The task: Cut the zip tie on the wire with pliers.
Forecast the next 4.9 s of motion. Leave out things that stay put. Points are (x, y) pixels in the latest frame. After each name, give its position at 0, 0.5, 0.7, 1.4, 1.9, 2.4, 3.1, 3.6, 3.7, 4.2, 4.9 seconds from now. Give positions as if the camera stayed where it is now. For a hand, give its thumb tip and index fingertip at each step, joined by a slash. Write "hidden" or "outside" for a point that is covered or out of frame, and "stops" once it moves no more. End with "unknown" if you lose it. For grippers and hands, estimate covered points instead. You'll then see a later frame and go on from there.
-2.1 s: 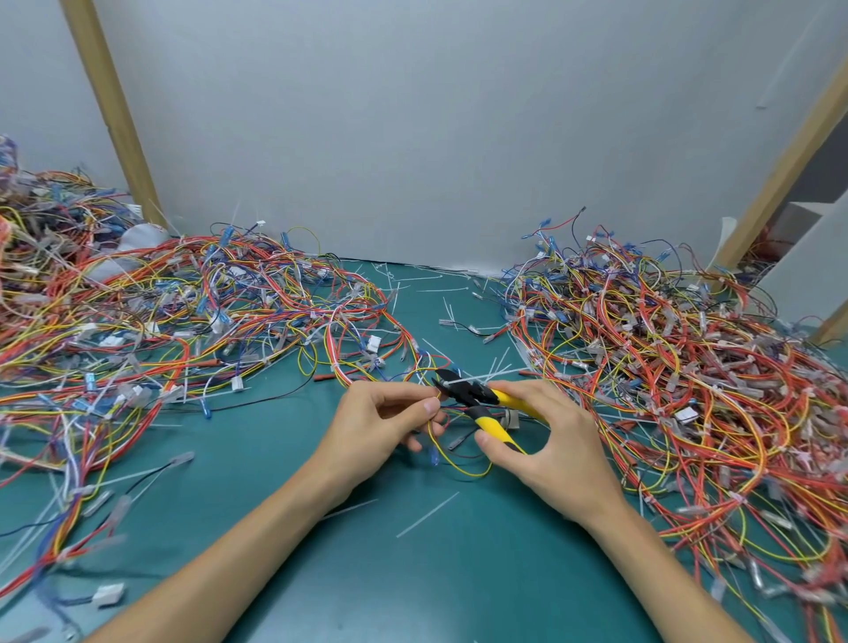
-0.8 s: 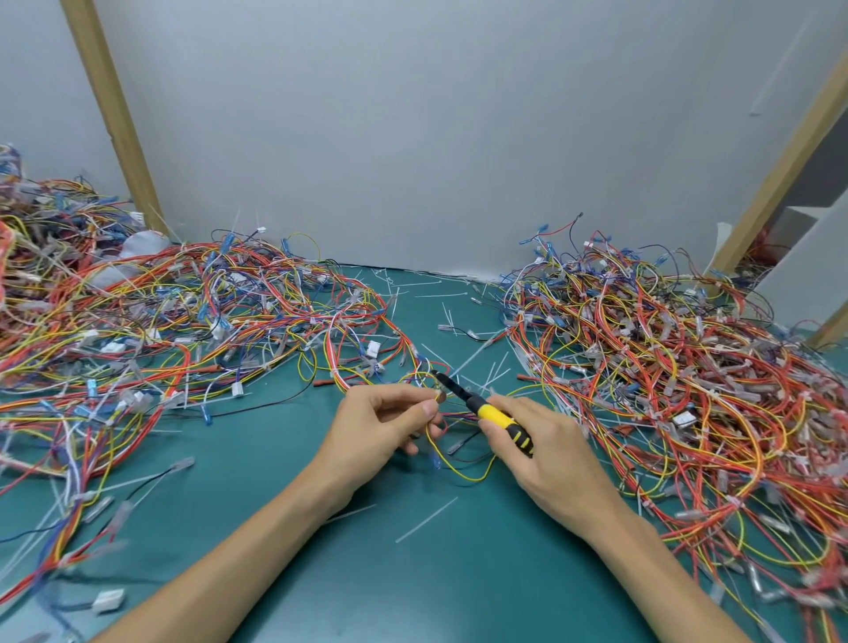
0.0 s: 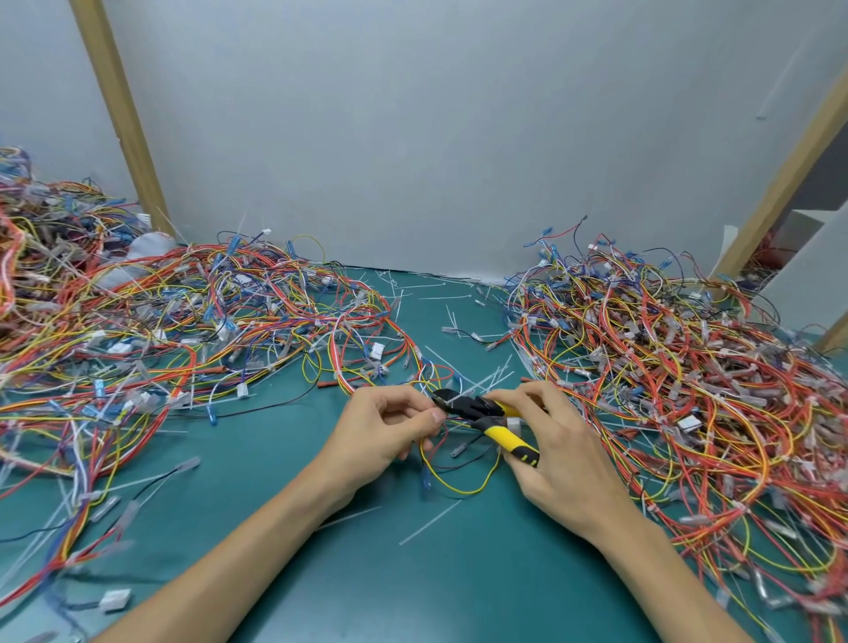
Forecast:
right hand: (501, 448)/(485, 401) (500, 450)/(511, 441) (503, 452)/(519, 449) (503, 452)/(500, 426) (512, 455)/(511, 434) (479, 440)/(524, 462) (483, 429)/(526, 468) stops

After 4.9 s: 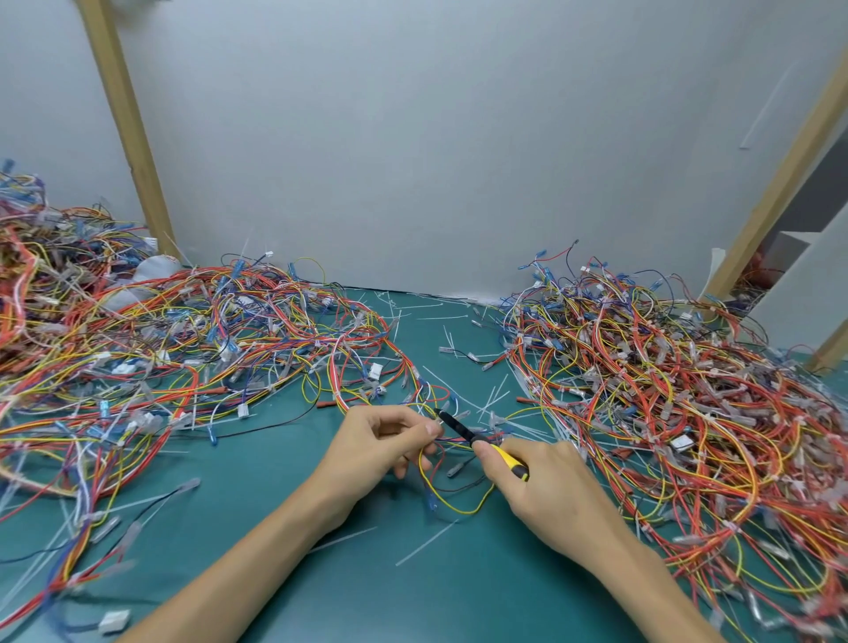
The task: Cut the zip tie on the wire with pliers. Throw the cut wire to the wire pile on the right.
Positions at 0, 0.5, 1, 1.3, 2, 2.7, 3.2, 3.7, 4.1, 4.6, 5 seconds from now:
yellow and black cutting pliers: (482, 444) (564, 415) (567, 416) (570, 416) (621, 394) (518, 426) (480, 479) (506, 490) stops
multicolored wire harness: (425, 428) (438, 438) (433, 469) (443, 484) (434, 359) (440, 167) (462, 257) (509, 244) (462, 174) (434, 339) (431, 340)
left hand: (438, 427)/(437, 442) (459, 444)/(427, 474) (455, 547)/(423, 529) (452, 475)/(434, 491) (426, 339)/(421, 352) (453, 110)/(462, 121) (488, 240)/(484, 247) (534, 200)/(533, 206) (453, 119)/(478, 99) (430, 287)/(458, 268) (429, 281)/(456, 270)
right hand: (479, 447)/(524, 486) (568, 391)/(536, 438) (575, 388)/(535, 432) (578, 388)/(537, 432) (617, 389)/(568, 399) (499, 434)/(497, 409) (454, 486)/(451, 441) (449, 255)/(442, 292) (483, 259)/(478, 305) (464, 426)/(447, 432) (469, 433)/(440, 431)

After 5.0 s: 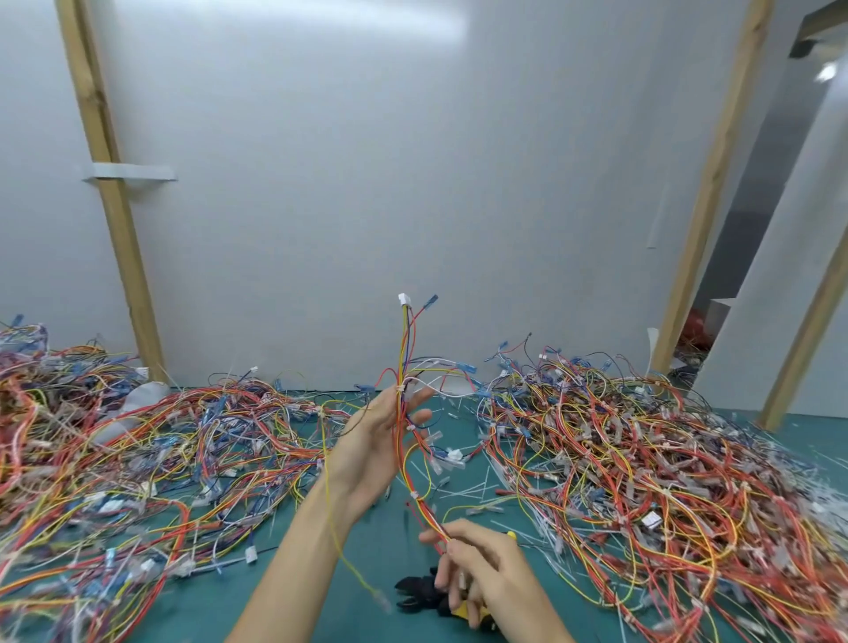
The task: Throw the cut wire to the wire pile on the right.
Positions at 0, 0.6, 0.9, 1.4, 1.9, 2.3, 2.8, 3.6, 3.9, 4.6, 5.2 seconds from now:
multicolored wire harness: (403, 451) (398, 447) (384, 423) (413, 397) (431, 437) (425, 438) (430, 444) (437, 444) (454, 421) (651, 297) (633, 454)
left hand: (397, 396)/(420, 383) (393, 387)/(411, 374) (360, 358)/(376, 344) (340, 344)/(355, 327) (369, 385)/(380, 371) (371, 385)/(381, 371) (376, 392)/(385, 376) (408, 393)/(418, 386) (415, 394)/(421, 371) (441, 421)/(458, 401) (415, 509)/(432, 493)
right hand: (444, 539)/(418, 540) (448, 523)/(451, 566) (466, 537)/(470, 541) (519, 487)/(503, 470) (523, 496)/(508, 478) (521, 497)/(507, 484) (521, 501)/(508, 492) (423, 451)/(426, 416) (450, 426)/(436, 405) (689, 328)/(678, 298) (470, 498)/(454, 464)

